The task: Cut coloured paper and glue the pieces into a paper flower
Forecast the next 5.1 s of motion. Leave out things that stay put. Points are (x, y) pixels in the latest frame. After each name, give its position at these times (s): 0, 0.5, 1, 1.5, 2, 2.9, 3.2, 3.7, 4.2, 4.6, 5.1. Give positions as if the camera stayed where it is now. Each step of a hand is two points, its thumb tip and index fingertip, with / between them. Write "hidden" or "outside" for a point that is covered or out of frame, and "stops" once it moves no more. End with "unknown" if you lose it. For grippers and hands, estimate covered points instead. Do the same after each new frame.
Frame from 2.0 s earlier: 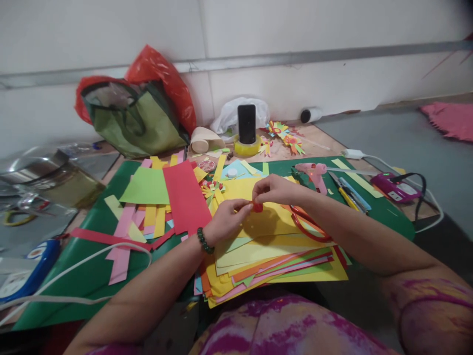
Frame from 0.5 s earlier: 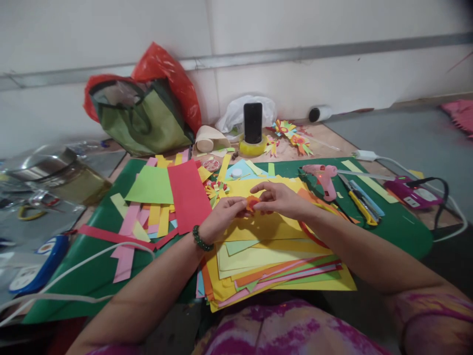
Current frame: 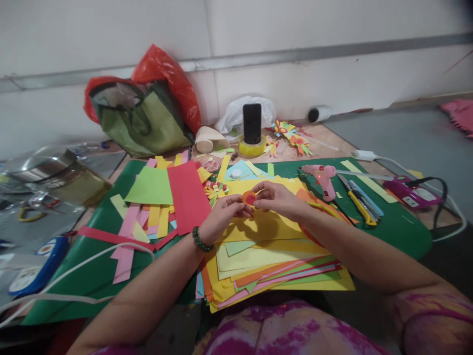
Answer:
small orange and red paper circle: (249, 198) (252, 209) (252, 205) (253, 205) (253, 205) (249, 208) (251, 207) (251, 204) (250, 204) (252, 208) (254, 205)
right hand: (253, 205)/(253, 195) (254, 207)/(254, 199) (253, 208)/(252, 195) (252, 208)/(255, 193) (252, 208)/(261, 193) (253, 203)/(250, 204) (254, 202)/(252, 206) (256, 204)/(252, 208) (253, 204)/(253, 206) (252, 203)/(253, 204) (251, 206)/(257, 193)

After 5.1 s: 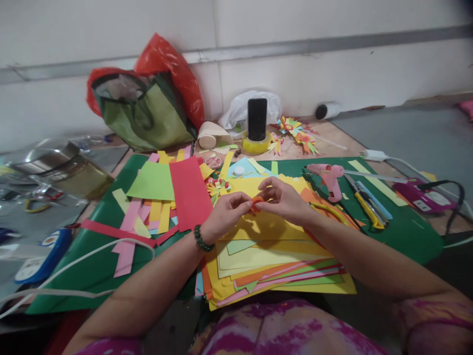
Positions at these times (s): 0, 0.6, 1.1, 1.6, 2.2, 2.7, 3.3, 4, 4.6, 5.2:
multicoloured paper flower: (219, 187) (219, 187) (219, 187) (219, 187) (219, 187) (219, 187) (214, 187) (215, 178) (239, 206) (237, 206)
pink hot glue gun: (329, 175) (329, 175) (329, 175) (329, 175) (329, 175) (329, 175) (329, 175) (329, 175) (339, 178) (349, 173)
left hand: (258, 201)/(254, 209) (258, 202)/(253, 210) (258, 202)/(252, 208) (255, 207)/(251, 207) (172, 160)/(189, 162) (216, 199)/(215, 199) (202, 194)/(200, 196) (216, 183)/(216, 179) (240, 205)/(237, 205) (232, 211)/(234, 201)
right hand: (254, 205)/(260, 192) (255, 205)/(261, 190) (255, 201)/(260, 191) (254, 203)/(257, 192) (260, 194)/(258, 186) (257, 194)/(257, 193) (218, 188)/(220, 179) (275, 179)/(280, 181) (328, 184)/(344, 198) (342, 180)/(350, 187)

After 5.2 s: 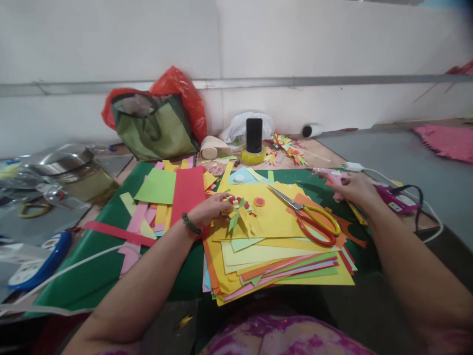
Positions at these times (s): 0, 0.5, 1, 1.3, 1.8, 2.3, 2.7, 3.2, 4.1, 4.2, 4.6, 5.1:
multicoloured paper flower: (239, 208) (243, 210) stops
pink hot glue gun: (334, 179) (320, 181) stops
left hand: (236, 210)/(237, 203) (240, 213)/(244, 199) (239, 214)/(245, 200) (243, 208)/(246, 200) (248, 203)/(247, 203) (248, 204)/(247, 205) (248, 204)/(247, 204) (248, 204)/(247, 205) (248, 204)/(247, 206) (248, 204)/(247, 206) (248, 204)/(247, 205) (248, 203)/(247, 201)
right hand: (330, 186)/(337, 191) (318, 189)/(324, 193) unknown

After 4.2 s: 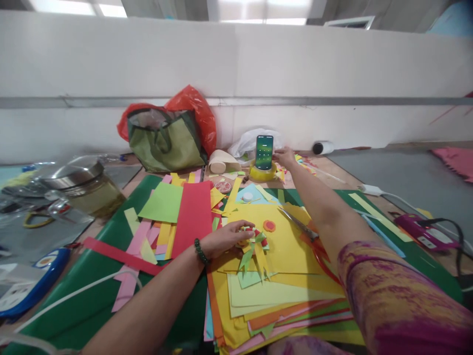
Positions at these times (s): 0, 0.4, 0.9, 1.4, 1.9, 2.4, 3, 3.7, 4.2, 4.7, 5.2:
multicoloured paper flower: (254, 242) (254, 242) (255, 240) (254, 235) (249, 233) (250, 228) (250, 230) (250, 229) (250, 233) stops
left hand: (260, 232)/(258, 230) (260, 232)/(258, 229) (260, 230)/(257, 225) (255, 223)/(255, 221) (249, 220)/(252, 218) (248, 226)/(249, 213) (247, 226)/(248, 214) (243, 228)/(249, 212) (246, 225)/(250, 216) (255, 225)/(252, 220) (254, 227)/(252, 219)
right hand: (271, 150)/(272, 151) (288, 153)/(288, 151) (315, 222)/(305, 219) (326, 283)/(316, 275) (318, 284)/(309, 276) (320, 289)/(312, 279) (314, 288)/(306, 283) stops

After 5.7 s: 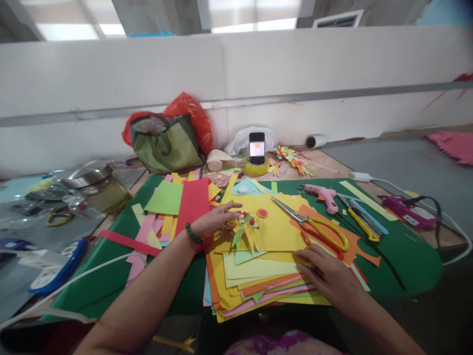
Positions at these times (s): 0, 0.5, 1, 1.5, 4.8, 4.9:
right hand: (300, 262)/(293, 259) (299, 262)/(292, 259) (299, 262)/(292, 259) (300, 262)/(293, 259) (267, 189)/(270, 190) (255, 201)/(256, 191)

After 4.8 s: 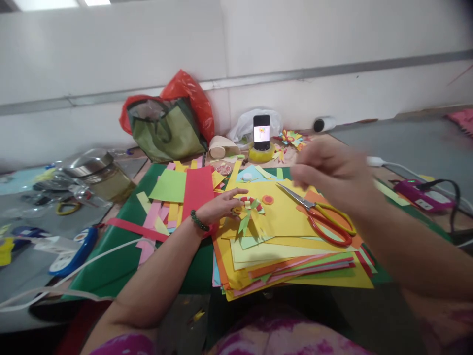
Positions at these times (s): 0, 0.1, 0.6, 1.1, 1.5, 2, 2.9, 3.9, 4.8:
multicoloured paper flower: (249, 208) (249, 209) (251, 202) (252, 202) (252, 200) (260, 185) (266, 177) (253, 202) (251, 201)
left hand: (246, 204)/(250, 193) (246, 204)/(250, 193) (251, 208)/(253, 194) (252, 207)/(254, 191) (229, 180)/(228, 177) (214, 166)/(212, 171) (239, 207)/(237, 204) (255, 204)/(252, 206) (249, 194)/(249, 199)
right hand: (276, 172)/(279, 174) (261, 186)/(262, 176) (257, 206)/(250, 185) (258, 206)/(250, 184) (260, 202)/(252, 182) (265, 186)/(265, 170) (271, 180)/(271, 167) (257, 203)/(250, 186) (257, 200)/(252, 185)

